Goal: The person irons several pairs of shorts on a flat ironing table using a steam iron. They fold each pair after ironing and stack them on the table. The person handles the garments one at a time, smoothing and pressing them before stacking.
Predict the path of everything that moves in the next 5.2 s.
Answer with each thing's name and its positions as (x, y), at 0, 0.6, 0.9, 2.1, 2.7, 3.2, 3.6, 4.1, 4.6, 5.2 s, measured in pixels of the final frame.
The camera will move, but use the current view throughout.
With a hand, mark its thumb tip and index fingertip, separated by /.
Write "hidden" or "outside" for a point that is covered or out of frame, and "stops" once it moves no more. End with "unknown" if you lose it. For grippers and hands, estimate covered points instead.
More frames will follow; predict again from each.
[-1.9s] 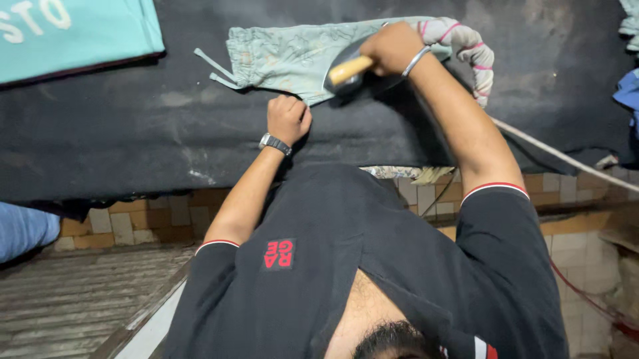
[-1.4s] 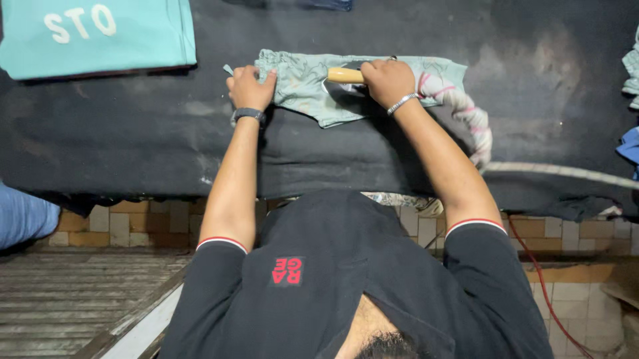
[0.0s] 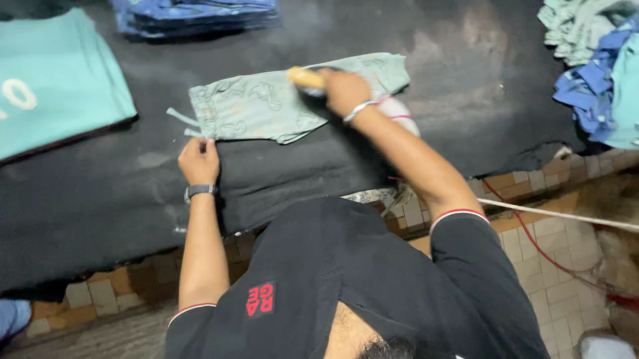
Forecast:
black steam iron with wooden handle: (321, 90) (467, 56) (454, 75) (454, 75) (454, 75) (454, 75) (454, 75) (454, 75) (431, 71) (339, 103)
light green printed drawstring pants: (288, 105) (302, 104) (301, 106) (289, 103) (280, 100) (286, 113) (275, 124) (271, 111) (259, 109) (253, 108)
left hand: (209, 138)/(205, 142) (211, 99)/(207, 88) (210, 106)/(210, 93) (187, 128)/(182, 128) (175, 134)/(166, 134) (293, 115)/(279, 83) (314, 132)/(306, 95) (328, 135)/(327, 107) (169, 150)/(152, 142) (175, 143)/(162, 143)
right hand: (330, 91)/(322, 79) (451, 54)/(458, 33) (395, 74)/(395, 68) (391, 88)/(393, 88) (395, 83)/(386, 89) (376, 114)/(375, 97) (378, 117)/(375, 102) (391, 93)/(405, 86) (442, 72)/(466, 54) (355, 96)/(355, 79)

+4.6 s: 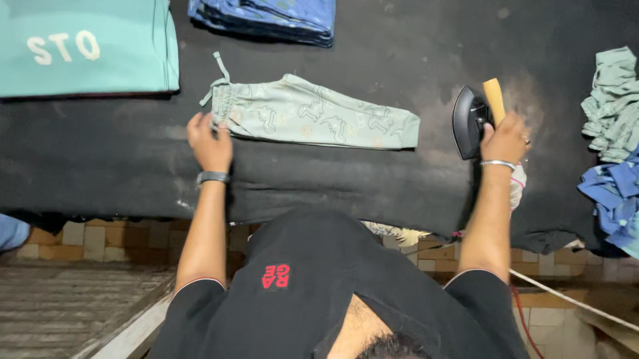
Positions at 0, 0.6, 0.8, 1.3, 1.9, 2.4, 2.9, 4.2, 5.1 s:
black steam iron with wooden handle: (477, 120) (390, 124) (337, 116) (318, 97) (290, 108) (289, 117) (440, 131) (503, 121) (503, 121)
light green printed drawstring pants: (312, 116) (305, 114) (295, 112) (296, 114) (291, 126) (311, 115) (311, 115) (314, 108) (318, 111)
left hand: (225, 129)/(213, 117) (228, 126)/(216, 123) (224, 125)/(216, 125) (229, 124)/(225, 116) (226, 126)/(224, 123) (201, 126)/(201, 131) (166, 126)/(178, 130) (300, 92)/(308, 86) (313, 113)/(306, 112)
right hand: (484, 126)/(510, 115) (400, 126)/(404, 111) (342, 116)/(355, 105) (328, 99)/(338, 89) (304, 106)/(311, 95) (307, 123)/(302, 103) (457, 123)/(470, 115) (346, 115)/(357, 107) (355, 145)/(360, 129)

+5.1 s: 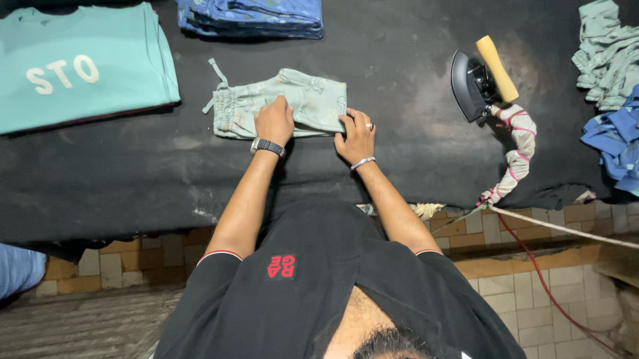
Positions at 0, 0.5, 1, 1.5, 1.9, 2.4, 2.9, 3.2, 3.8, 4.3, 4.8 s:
light green printed drawstring pants: (296, 105) (286, 102) (276, 102) (280, 97) (271, 101) (281, 116) (278, 112) (259, 89) outside outside outside
left hand: (292, 108)/(285, 109) (275, 114)/(273, 108) (313, 120)/(302, 94) (304, 121)/(303, 104) (214, 113)/(195, 111) (142, 133)/(176, 108) (223, 126)/(208, 130) (196, 69)/(177, 67) outside (283, 154)/(278, 145) (340, 146)/(338, 133)
right hand: (339, 133)/(341, 116) (339, 133)/(338, 123) (339, 135)/(338, 125) (311, 125)/(323, 96) (330, 120)/(335, 108) (332, 132)/(331, 124) (330, 131)/(329, 127) (330, 91)/(329, 87) (319, 9)/(315, 2) (390, 126)/(393, 119) (545, 156)/(556, 153)

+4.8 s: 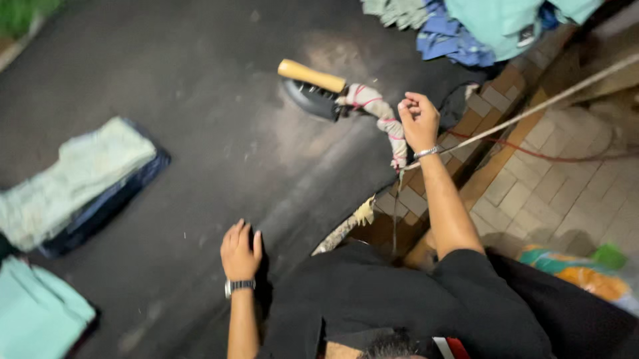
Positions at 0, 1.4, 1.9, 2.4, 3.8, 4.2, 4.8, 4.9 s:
light green printed drawstring pants: hidden hidden (207, 326) (154, 318) (173, 272) (135, 328) (216, 253) (221, 255)
left hand: (257, 227)/(247, 219) (238, 266)/(226, 260) (269, 297)/(246, 275) outside unknown

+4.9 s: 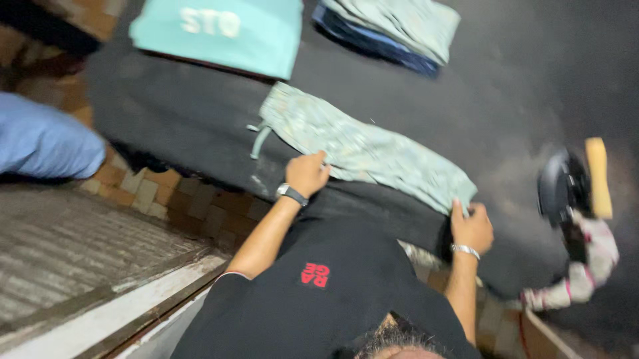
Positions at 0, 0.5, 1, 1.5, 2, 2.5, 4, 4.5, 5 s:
light green printed drawstring pants: (365, 150) (370, 158) (381, 155) (376, 155) (371, 153) (376, 150) (408, 133) (416, 137) (419, 140)
left hand: (329, 167)/(320, 161) (320, 161)/(312, 161) (322, 165)/(311, 163) (314, 174)/(315, 165) (318, 172)/(311, 168) (307, 171)/(302, 167) (377, 165)/(369, 160) (420, 120)/(426, 110) (429, 114)/(431, 113)
right hand: (455, 203)/(468, 208) (459, 203)/(472, 210) (499, 189)/(501, 189) (473, 207)/(487, 208) (476, 190)/(483, 193) (484, 191)/(499, 187) (530, 179)/(534, 178) (536, 176)/(542, 179) (525, 185)/(529, 172)

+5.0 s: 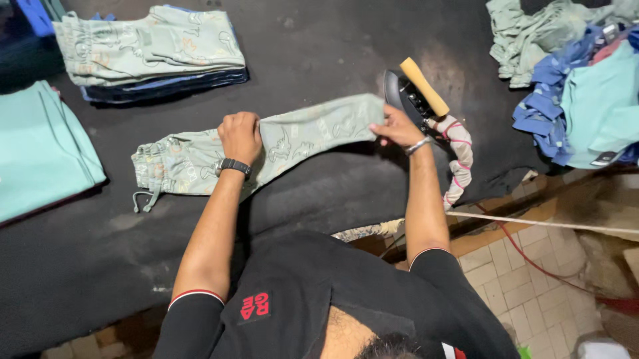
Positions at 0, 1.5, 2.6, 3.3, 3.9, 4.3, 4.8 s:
black steam iron with wooden handle: (413, 97) (413, 97) (413, 97) (413, 97) (393, 94) (302, 134) (278, 139)
light green printed drawstring pants: (270, 146) (254, 155) (252, 156) (251, 155) (251, 155) (240, 149) (242, 150)
left hand: (257, 122)/(257, 120) (303, 156)/(300, 132) (304, 158)/(300, 132) (302, 154)/(299, 129) (209, 174)/(199, 156) (143, 149)/(134, 143) (162, 154)/(157, 146)
right hand: (370, 123)/(367, 110) (364, 126)/(365, 116) (378, 118)/(383, 120) (341, 142)/(345, 116) (399, 93)/(409, 85) (304, 131)/(317, 115) (282, 132)/(289, 120)

